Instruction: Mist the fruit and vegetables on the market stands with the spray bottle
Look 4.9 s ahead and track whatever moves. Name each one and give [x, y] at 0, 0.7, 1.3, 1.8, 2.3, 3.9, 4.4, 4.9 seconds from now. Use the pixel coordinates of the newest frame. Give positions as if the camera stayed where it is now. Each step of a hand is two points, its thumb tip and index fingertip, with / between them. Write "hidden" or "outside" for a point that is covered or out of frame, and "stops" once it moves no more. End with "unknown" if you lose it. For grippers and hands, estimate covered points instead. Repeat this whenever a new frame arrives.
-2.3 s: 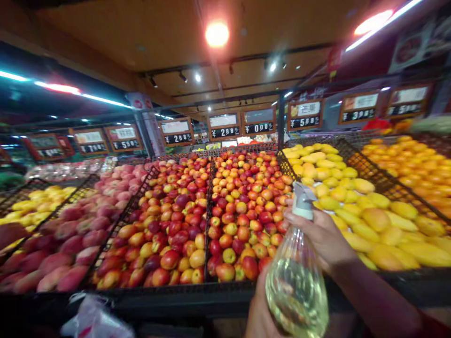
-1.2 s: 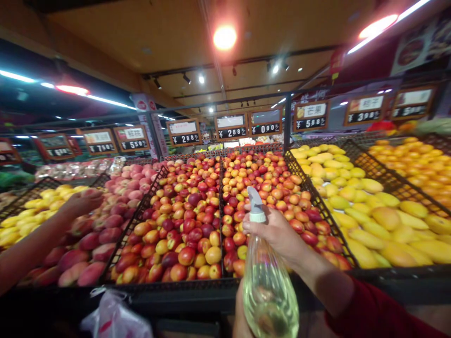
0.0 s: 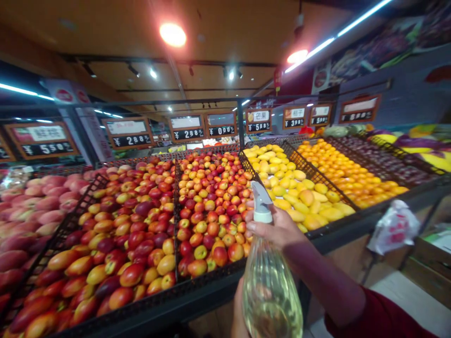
clear spray bottle with grey trigger: [270, 276] [376, 264] [385, 249] [340, 214] [317, 200] [395, 200] [424, 198] [406, 204]
left hand: [271, 291]/[267, 282] [345, 266]/[339, 262] [362, 263]/[346, 256] [352, 249]/[317, 227] [334, 228]/[302, 212] unknown
right hand: [245, 225]/[252, 215] [373, 206]/[351, 196] [382, 195]/[359, 190] [323, 177]/[317, 174] [301, 171]/[299, 170] [367, 168]/[360, 167] [396, 167]/[383, 166] [403, 166]/[385, 170]

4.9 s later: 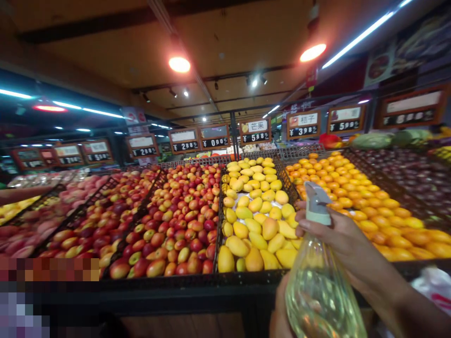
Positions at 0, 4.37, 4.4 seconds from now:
clear spray bottle with grey trigger: [322, 277] [240, 241] [249, 245]
right hand: [298, 217]/[298, 216] [228, 207]/[235, 203] [228, 206]/[234, 203]

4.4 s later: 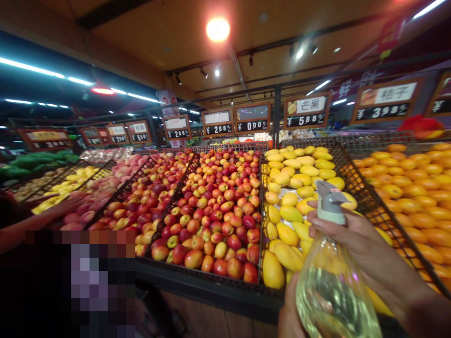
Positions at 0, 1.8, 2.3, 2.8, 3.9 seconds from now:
clear spray bottle with grey trigger: [334, 277] outside outside outside hidden
right hand: [309, 216]/[308, 210] outside outside outside unknown

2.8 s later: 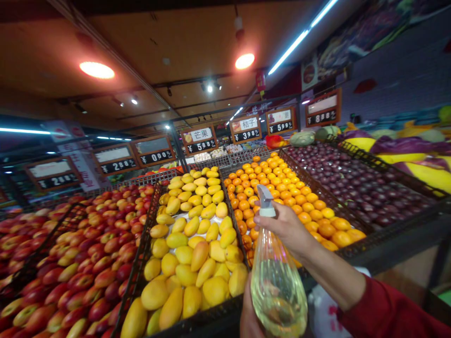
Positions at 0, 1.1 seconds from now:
clear spray bottle with grey trigger: [276, 270] [320, 279]
left hand: outside/[269, 285] outside/[309, 270]
right hand: [253, 218]/[259, 214] [298, 212]/[301, 206]

